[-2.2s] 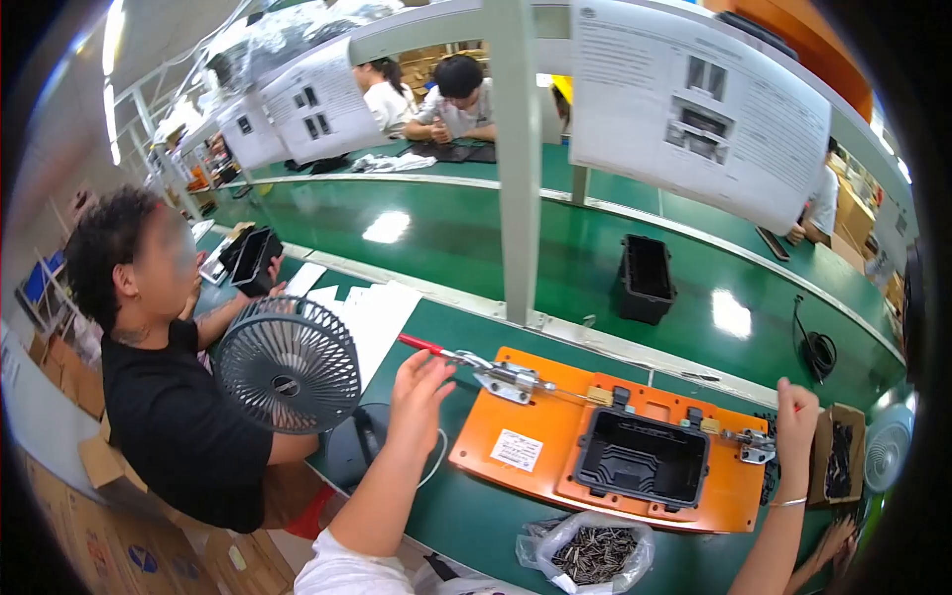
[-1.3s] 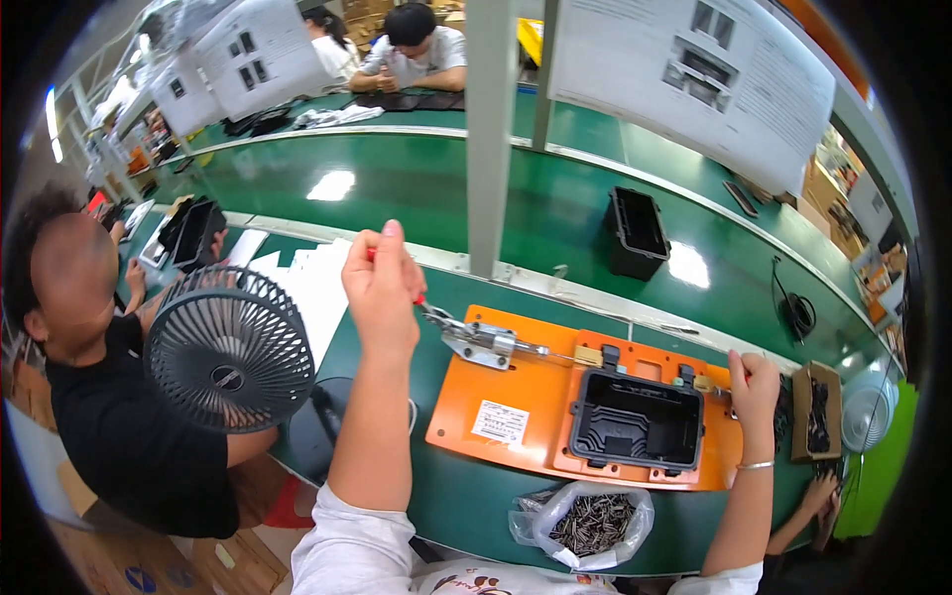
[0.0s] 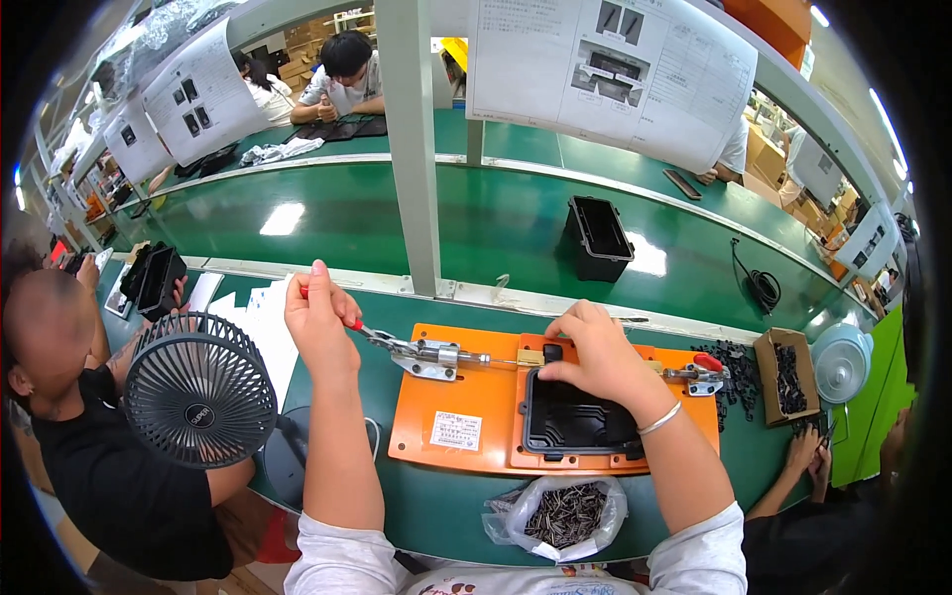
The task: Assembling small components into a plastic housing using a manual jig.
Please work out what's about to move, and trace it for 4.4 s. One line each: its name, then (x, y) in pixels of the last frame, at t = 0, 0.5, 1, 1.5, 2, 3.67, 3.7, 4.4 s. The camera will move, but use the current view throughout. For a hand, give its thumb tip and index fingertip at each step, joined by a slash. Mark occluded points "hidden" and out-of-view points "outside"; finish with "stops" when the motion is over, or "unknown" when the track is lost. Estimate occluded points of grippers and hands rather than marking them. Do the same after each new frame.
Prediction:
black plastic housing: (598, 238) (598, 238) (598, 238) (598, 238) (598, 238) (668, 240) (662, 240) (707, 265)
red-handled toggle clamp lever: (345, 320) (333, 328) (333, 328) (348, 313) (490, 339) (336, 339) stops
left hand: (316, 263)/(322, 296) (289, 288)/(304, 309) (291, 286)/(305, 310) (328, 258)/(334, 290) (508, 336)/(495, 336) (564, 423)/(546, 406) (562, 418)/(544, 401) (599, 434)/(587, 397)
right hand: (550, 363)/(559, 330) (554, 353)/(560, 333) (550, 361)/(560, 353) (545, 383)/(553, 338) (552, 383)/(561, 335) (634, 251)/(636, 242) (643, 254)/(645, 242) (715, 291)/(726, 264)

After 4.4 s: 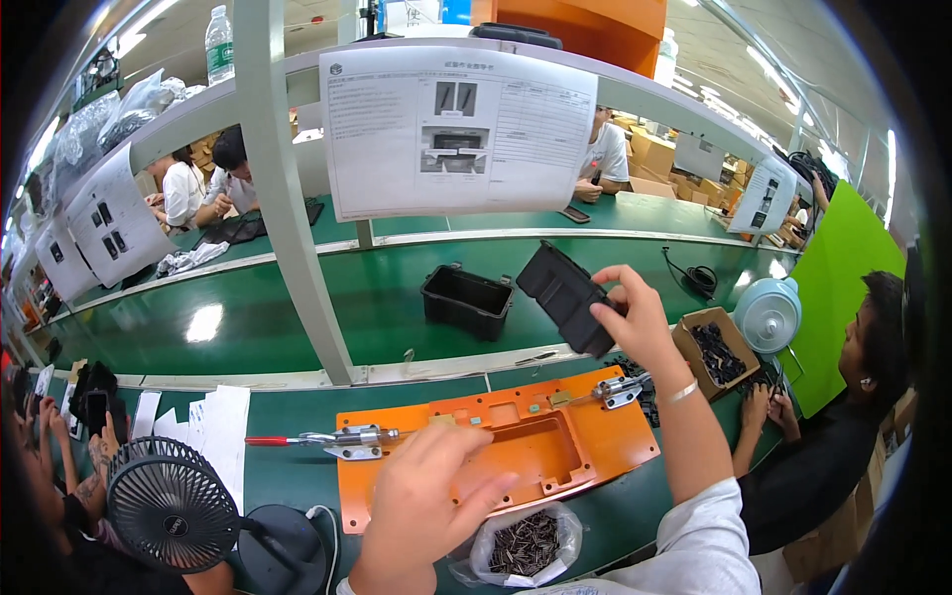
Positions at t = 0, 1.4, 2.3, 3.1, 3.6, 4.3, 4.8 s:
black plastic housing: (568, 297) (504, 439) (515, 462) stops
left hand: (501, 475)/(478, 447) (440, 423)/(424, 382) (463, 447)/(455, 404) (472, 442)/(460, 404) (536, 448)/(543, 423) (513, 434)/(506, 428) (534, 463)/(526, 454)
right hand: (595, 311)/(599, 283) (551, 471)/(545, 470) (623, 385)/(644, 375) (659, 378)/(662, 382) (559, 441)/(560, 421) (523, 457)/(525, 394) (555, 438)/(516, 434)

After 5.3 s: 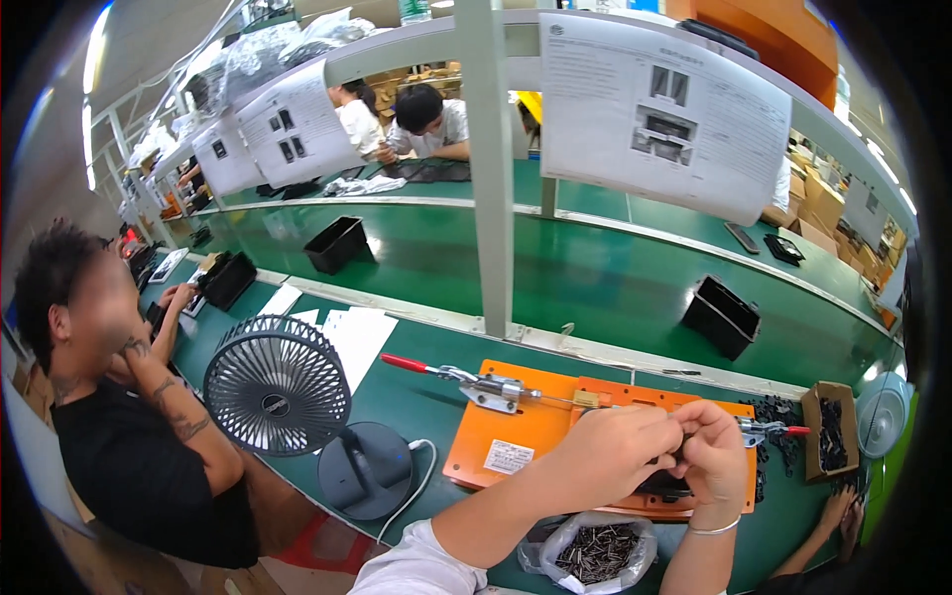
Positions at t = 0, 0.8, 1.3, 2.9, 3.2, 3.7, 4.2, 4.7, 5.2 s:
small black latch clip: (659, 447) (639, 428) (609, 404) hidden hidden hidden hidden (601, 401) (601, 398)
small black latch clip: hidden (722, 402) (683, 410) hidden hidden hidden hidden hidden hidden
left hand: (665, 460)/(668, 447) (643, 440)/(646, 421) (621, 418)/(613, 405) (627, 443)/(641, 429) (628, 436)/(640, 414) (586, 421)/(579, 405) (580, 441)/(569, 423) (580, 438)/(571, 423) (606, 483)/(605, 475)
right hand: (686, 440)/(676, 416) (720, 407)/(721, 395) (679, 407)/(681, 401) (639, 449)/(642, 421) (637, 431)/(647, 401) (650, 383)/(647, 376) (612, 402)/(609, 389) (604, 396)/(608, 379) (613, 408)/(632, 392)

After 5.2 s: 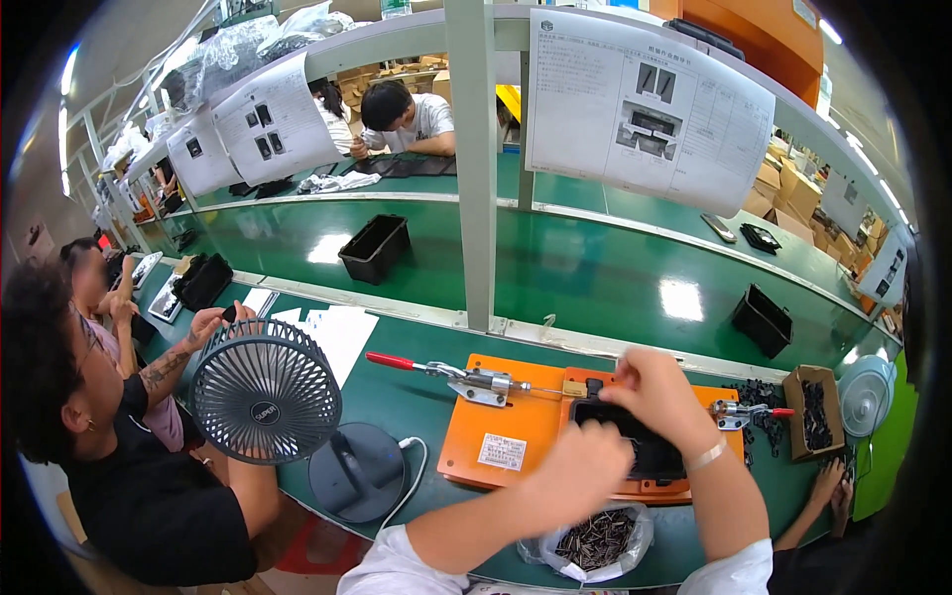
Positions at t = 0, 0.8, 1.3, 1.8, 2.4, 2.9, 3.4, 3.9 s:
red-handled toggle clamp lever: (782, 412) (782, 412) (782, 412) (782, 412) (783, 412) (800, 373) (732, 394) (791, 413)
left hand: (604, 471)/(603, 464) (580, 543)/(579, 539) (565, 406)/(570, 403) (564, 391)/(566, 387) (554, 402)/(576, 390) (555, 409)/(575, 393) (554, 406)/(572, 393) (510, 404)/(514, 381)
right hand: (607, 396)/(625, 380) (646, 527)/(647, 522) (685, 410)/(686, 398) (706, 421)/(709, 401) (801, 393)/(786, 398) (789, 351)/(786, 383) (702, 399)/(727, 391) (591, 410)/(593, 367)

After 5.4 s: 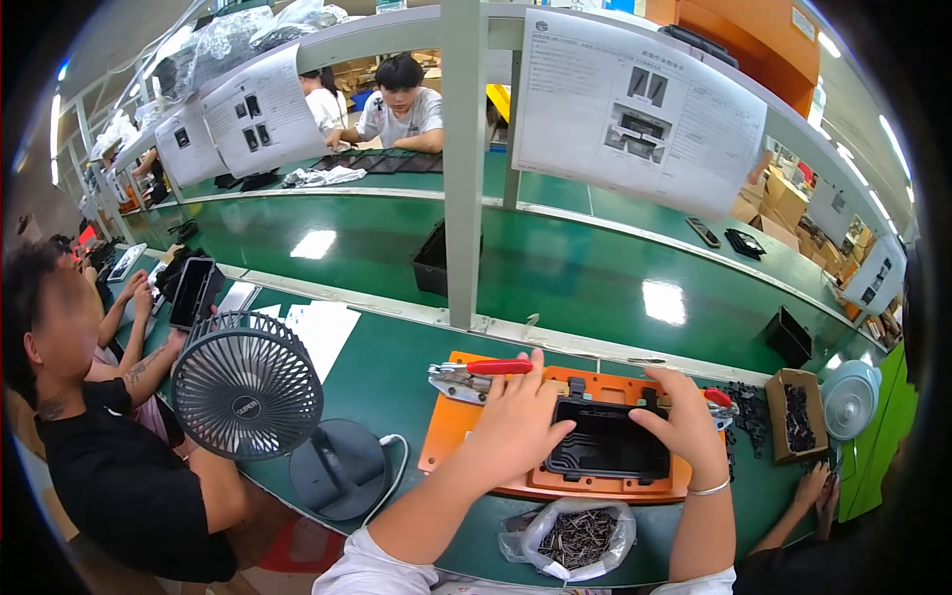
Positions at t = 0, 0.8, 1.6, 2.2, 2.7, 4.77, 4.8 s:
black plastic housing: (610, 442) (611, 441) (643, 309) (689, 323) stops
red-handled toggle clamp lever: (500, 366) (372, 356) stops
left hand: (574, 426)/(557, 387) (570, 437)/(540, 424) (577, 508)/(568, 468) (615, 548)/(642, 532) (579, 577)/(585, 570) (570, 560)/(582, 553) (570, 560)/(582, 553)
right hand: (637, 415)/(649, 370) (655, 435)/(679, 435) (679, 310)/(683, 320) (597, 517)/(615, 462) (564, 546)/(571, 511) (576, 533)/(582, 509) (576, 532)/(582, 509)

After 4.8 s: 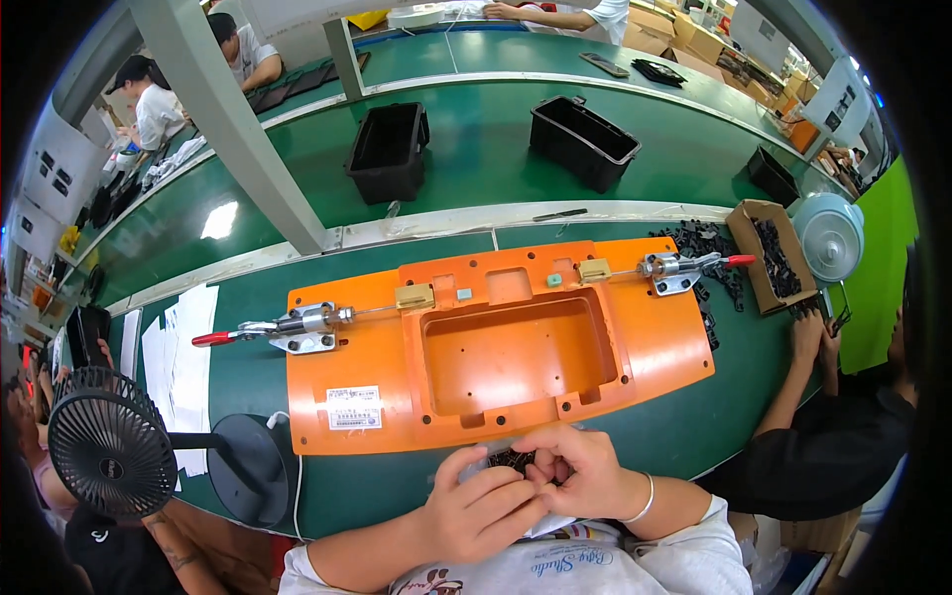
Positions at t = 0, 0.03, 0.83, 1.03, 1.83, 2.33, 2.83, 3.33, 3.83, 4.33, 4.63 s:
black plastic housing: (388, 152) (388, 152) (388, 152) (388, 152) (388, 152) (388, 152) (388, 152) (388, 152) (492, 129) (496, 395) (490, 385)
left hand: (526, 509)/(536, 502) (526, 509)/(537, 502) (526, 509)/(535, 507) (524, 510)/(534, 509) (525, 503)/(534, 501) (528, 498)/(545, 492) (534, 503)/(549, 492) (555, 188)/(539, 178) (501, 175)/(472, 162) (460, 424)/(437, 396) (477, 407)/(451, 378)
right hand: (524, 471)/(518, 444) (524, 470)/(519, 444) (529, 464)/(521, 443) (530, 463)/(521, 442) (529, 464)/(521, 429) (525, 455)/(529, 407) (523, 447)/(539, 393) (516, 454)/(517, 411) (517, 445)/(513, 409) (644, 401)/(717, 346) (625, 385)/(666, 314)

